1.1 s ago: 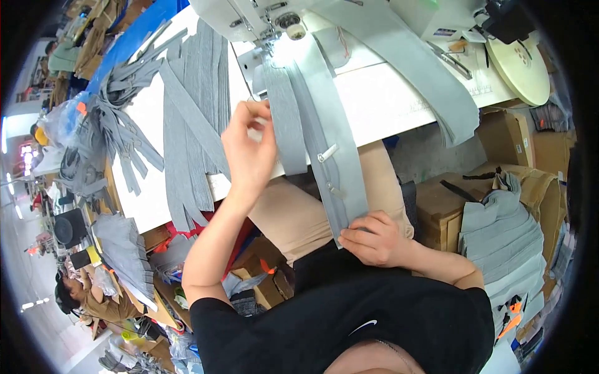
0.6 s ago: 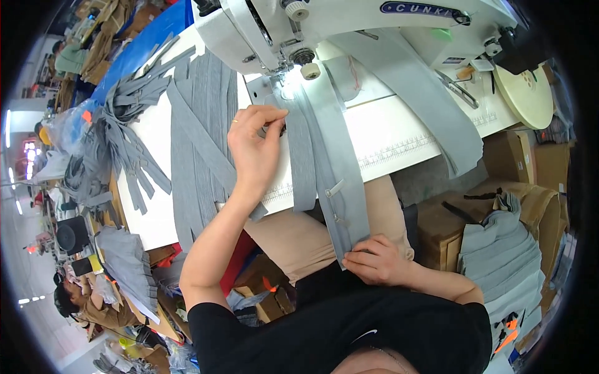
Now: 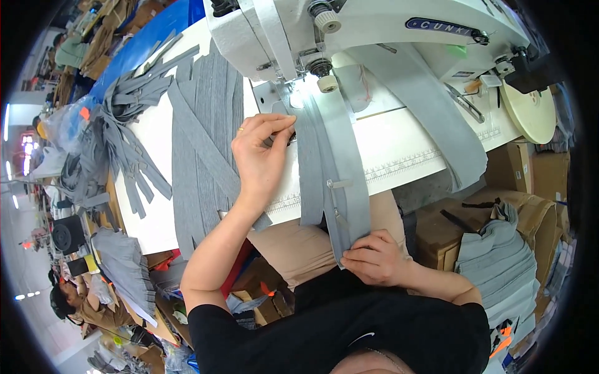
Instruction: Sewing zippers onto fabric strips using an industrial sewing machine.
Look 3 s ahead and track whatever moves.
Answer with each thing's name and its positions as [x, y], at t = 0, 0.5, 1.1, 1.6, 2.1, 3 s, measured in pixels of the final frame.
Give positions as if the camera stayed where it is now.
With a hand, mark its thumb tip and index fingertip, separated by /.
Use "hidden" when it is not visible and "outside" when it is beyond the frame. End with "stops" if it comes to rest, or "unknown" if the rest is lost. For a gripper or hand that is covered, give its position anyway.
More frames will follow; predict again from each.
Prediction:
wide grey fabric strip with zipper: [338, 161] [334, 142] [334, 136] [335, 136] [332, 154] [340, 150]
left hand: [288, 130]/[292, 121] [289, 130]/[291, 122] [285, 133]/[292, 122] [289, 141]/[301, 120] [301, 146]/[307, 130] [294, 167]/[321, 149]
right hand: [349, 264]/[345, 261] [344, 244]/[341, 240] [337, 217]/[334, 210] [332, 204]/[331, 194] [329, 149]/[326, 127] [306, 89]/[315, 70]

